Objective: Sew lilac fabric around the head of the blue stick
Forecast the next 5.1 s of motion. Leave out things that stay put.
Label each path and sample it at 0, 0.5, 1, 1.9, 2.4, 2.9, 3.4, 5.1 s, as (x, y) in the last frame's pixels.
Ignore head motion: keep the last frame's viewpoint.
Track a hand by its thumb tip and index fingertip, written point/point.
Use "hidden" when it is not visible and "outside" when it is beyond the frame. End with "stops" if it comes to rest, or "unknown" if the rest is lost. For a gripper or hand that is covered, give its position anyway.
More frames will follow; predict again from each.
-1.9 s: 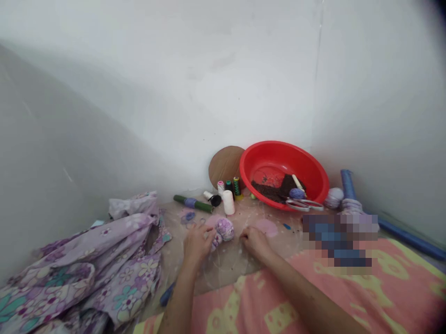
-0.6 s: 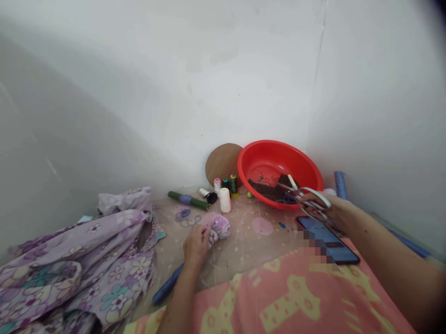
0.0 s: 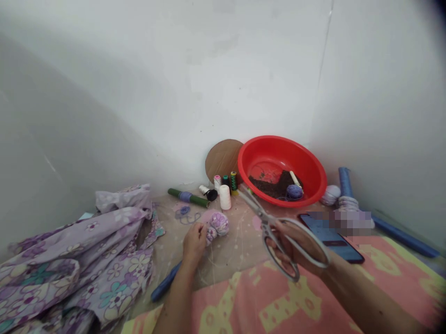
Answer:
large silver scissors: (277, 234) (248, 269) (241, 266) (235, 262) (249, 244) (283, 193) (288, 198) (294, 199)
left hand: (205, 226)/(207, 233) (204, 225)/(206, 231) (204, 224)/(206, 229) (204, 225)/(206, 230) (194, 222)/(198, 227) (197, 223)/(200, 229) (198, 224)/(200, 231) (206, 226)/(207, 224)
right hand: (275, 222)/(269, 235) (245, 256)/(245, 284) (240, 252)/(234, 283) (235, 247)/(233, 282) (240, 240)/(241, 241) (283, 195)/(288, 196) (284, 195)/(291, 194) unknown

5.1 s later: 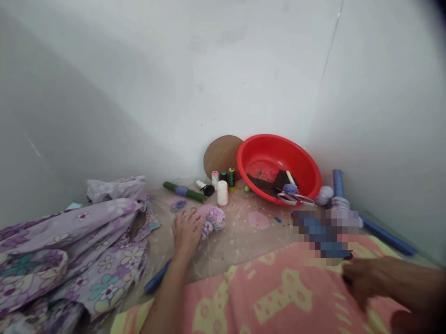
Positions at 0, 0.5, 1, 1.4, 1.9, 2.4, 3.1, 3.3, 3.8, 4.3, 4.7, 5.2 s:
sewing needle with white thread: hidden hidden (230, 216) (238, 197) (218, 234) stops
left hand: (202, 220)/(203, 218) (206, 225)/(207, 223) (207, 225)/(207, 223) (207, 226)/(208, 226) (206, 229)/(208, 225) (212, 235)/(211, 226) (214, 234)/(214, 227) (213, 236)/(213, 227) (213, 236)/(214, 227) (213, 236)/(214, 227) (213, 236)/(215, 233) (213, 236)/(215, 233)

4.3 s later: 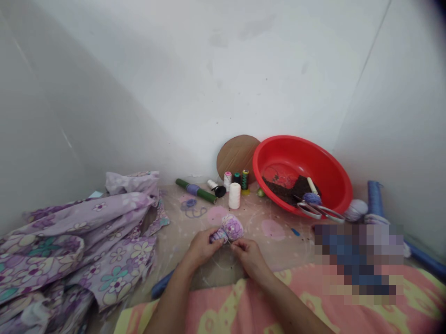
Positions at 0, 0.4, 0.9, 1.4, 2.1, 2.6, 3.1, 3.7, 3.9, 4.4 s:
sewing needle with white thread: (229, 240) (228, 240) (228, 240) (229, 239) hidden hidden (243, 191) (232, 211) hidden hidden
right hand: (233, 247)/(231, 252) (231, 244)/(230, 251) (232, 245)/(229, 250) (232, 242)/(230, 251) (225, 233)/(223, 230) (221, 220)/(220, 223) (250, 190)/(247, 189) (236, 213)/(231, 211) (229, 234)/(226, 235) (231, 235)/(227, 238)

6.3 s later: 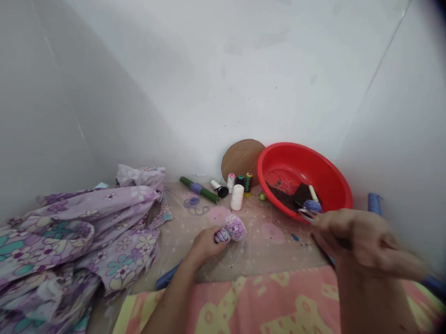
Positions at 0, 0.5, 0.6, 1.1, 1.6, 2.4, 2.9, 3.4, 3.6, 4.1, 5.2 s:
sewing needle with white thread: hidden (234, 231) (234, 234) (232, 240) (232, 240) (232, 240) (231, 240) (231, 240) (231, 240) hidden hidden
left hand: (225, 243)/(226, 233) (229, 239)/(226, 239) (229, 239)/(225, 239) (228, 240)/(225, 238) (228, 241)/(226, 239) (228, 242)/(225, 240) (227, 242)/(225, 239) (227, 243)/(225, 239) (227, 243)/(226, 239) (227, 244)/(228, 242) (227, 239)/(226, 230)
right hand: (334, 226)/(313, 231) (236, 231)/(237, 241) (236, 235)/(235, 245) (236, 245)/(228, 240) (236, 244)/(227, 244) (235, 244)/(227, 244) (234, 245)/(227, 244) (234, 244)/(228, 244) (234, 244)/(229, 246) (234, 241)/(230, 245) (239, 237)/(235, 235)

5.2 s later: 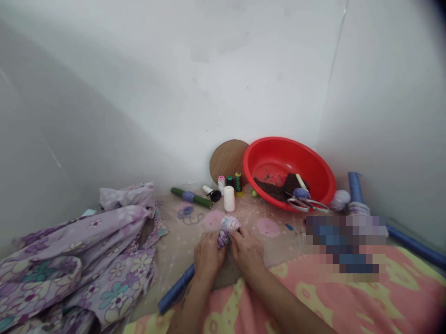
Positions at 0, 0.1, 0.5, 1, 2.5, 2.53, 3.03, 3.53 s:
right hand: (235, 238)/(231, 238) (232, 237)/(229, 237) (229, 234)/(227, 233) (228, 227)/(225, 229) (235, 239)/(229, 236) (235, 239)/(228, 236) (235, 231)/(232, 234) (277, 209)/(275, 207)

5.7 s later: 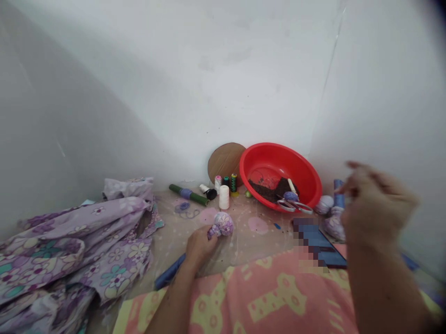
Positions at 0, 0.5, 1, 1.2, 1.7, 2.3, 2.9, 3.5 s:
sewing needle with white thread: hidden (231, 233) (229, 232) (241, 222) (221, 234) stops
right hand: (337, 177)/(326, 172) (231, 236)/(231, 237) (228, 234)/(232, 240) (240, 224)/(239, 226) (223, 235)/(219, 238) (224, 240)/(217, 235) (224, 240)/(217, 233) (224, 238)/(219, 238)

